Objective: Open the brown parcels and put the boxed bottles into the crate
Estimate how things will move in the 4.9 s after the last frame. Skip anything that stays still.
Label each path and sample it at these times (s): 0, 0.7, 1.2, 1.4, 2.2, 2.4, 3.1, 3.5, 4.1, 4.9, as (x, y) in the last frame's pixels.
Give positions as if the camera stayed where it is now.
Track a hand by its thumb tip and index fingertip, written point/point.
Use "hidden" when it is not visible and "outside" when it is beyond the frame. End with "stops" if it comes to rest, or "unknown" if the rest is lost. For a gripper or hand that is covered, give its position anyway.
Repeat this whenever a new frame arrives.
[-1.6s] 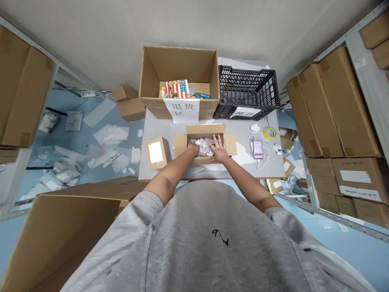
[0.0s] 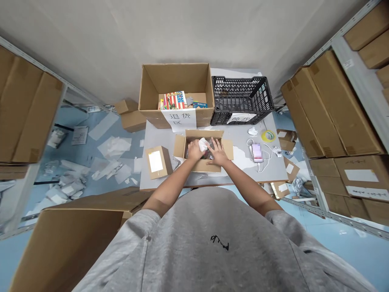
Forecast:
green and pink bottle box: (204, 148) (204, 147) (194, 144) (193, 140) (201, 141) (202, 142) (204, 135) (209, 134) (209, 136) (207, 137)
left hand: (204, 151)/(200, 142) (203, 153)/(201, 142) (192, 146)/(185, 134) (187, 141)/(177, 128) (194, 139)/(183, 133) (200, 140)/(188, 132) (209, 144)/(203, 137) (211, 148)/(205, 135) (210, 151)/(204, 142) (203, 150)/(201, 137)
right hand: (208, 165)/(206, 143) (214, 150)/(209, 147) (216, 151)/(211, 142) (214, 144)/(211, 138) (216, 141)/(212, 139) (218, 139)/(212, 141) (211, 141)/(208, 143) (204, 137)/(212, 131) (209, 140)/(211, 132) (214, 132)/(212, 125)

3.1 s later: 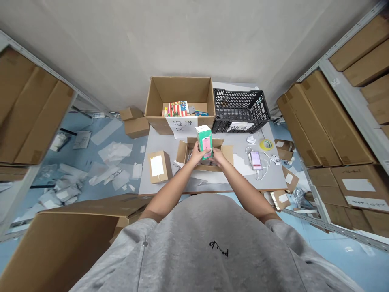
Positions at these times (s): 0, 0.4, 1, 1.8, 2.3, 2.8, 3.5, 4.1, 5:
white bottle: hidden hidden hidden hidden hidden hidden hidden (222, 138) (231, 134)
left hand: (210, 150)/(204, 142) (211, 154)/(206, 141) (210, 157)/(205, 147) (203, 155)/(201, 143) (202, 155)/(200, 144) (202, 154)/(200, 143) (201, 155)/(199, 144) (203, 155)/(201, 143) (196, 138)/(201, 138)
right hand: (211, 147)/(208, 148) (205, 143)/(212, 137) (210, 145)/(211, 138) (214, 137)/(212, 132) (223, 139)/(217, 136) (217, 139)/(220, 143) (213, 143)/(216, 133) (218, 139)/(225, 129) (231, 132)/(234, 126)

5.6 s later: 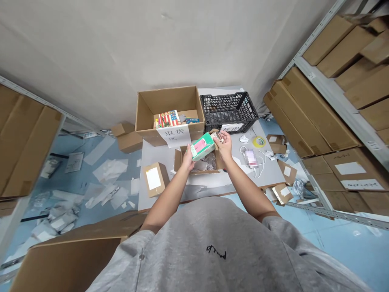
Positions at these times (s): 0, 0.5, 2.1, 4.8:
white bottle: (217, 138) (216, 138) (218, 140) (231, 137)
right hand: (214, 137)/(221, 131) (213, 137)/(218, 130) (216, 140)/(218, 135) (234, 136)/(231, 135)

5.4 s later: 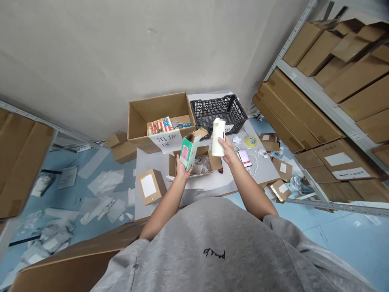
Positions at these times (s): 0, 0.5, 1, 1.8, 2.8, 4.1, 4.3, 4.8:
white bottle: (218, 137) (222, 137) (225, 138) (219, 125) (218, 133) (216, 136) (216, 137) (208, 141)
right hand: (218, 138)/(219, 135) (223, 136)/(222, 135) (227, 135)/(224, 134) (221, 124)/(223, 115) (217, 134)/(224, 120) (211, 142)/(219, 124) (212, 141)/(219, 124) (215, 138)/(209, 135)

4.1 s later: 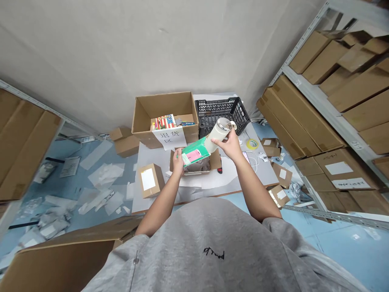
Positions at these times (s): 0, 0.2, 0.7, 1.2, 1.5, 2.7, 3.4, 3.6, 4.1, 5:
white bottle: (218, 135) (218, 135) (210, 139) (205, 142) (201, 147) (201, 147) (200, 149) (200, 148) (201, 149) hidden
right hand: (213, 140)/(221, 124) (214, 139)/(221, 124) (217, 137)/(211, 133) (207, 142)/(205, 139) (203, 146)/(203, 143) (205, 142)/(202, 140) (205, 145)/(204, 149) (204, 144)/(203, 148) (205, 145)/(201, 146) (207, 145)/(203, 137)

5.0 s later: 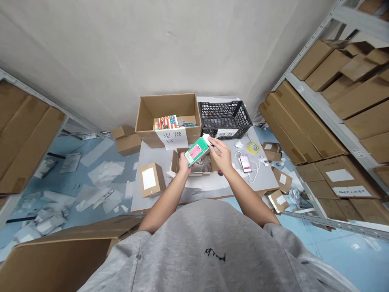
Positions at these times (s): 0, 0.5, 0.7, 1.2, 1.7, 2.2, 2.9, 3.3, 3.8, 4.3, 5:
brown cardboard parcel: (196, 163) (196, 163) (196, 163) (196, 163) (196, 163) (196, 163) (196, 163) (196, 163) (196, 163) (195, 165) (264, 142)
green and pink bottle box: (198, 150) (198, 150) (197, 150) (207, 146) (215, 131) (216, 109) (210, 125) (209, 129) (206, 123) stops
clear plastic packing wrap: (201, 165) (201, 165) (201, 165) (201, 165) (201, 165) (201, 165) (201, 165) (201, 165) (201, 165) (194, 166) (264, 142)
left hand: (186, 152)/(190, 153) (186, 152)/(190, 153) (184, 152)/(191, 152) (201, 154)/(197, 148) (214, 145)/(210, 133) unknown
right hand: (210, 146)/(206, 138) (211, 145)/(204, 137) (207, 148)/(203, 139) (216, 138)/(220, 130) (220, 132)/(221, 120) (216, 113)/(216, 102) (209, 122)/(209, 118) (206, 127)/(206, 126) (213, 129)/(210, 128) (208, 166)/(211, 160) (279, 154)/(290, 154)

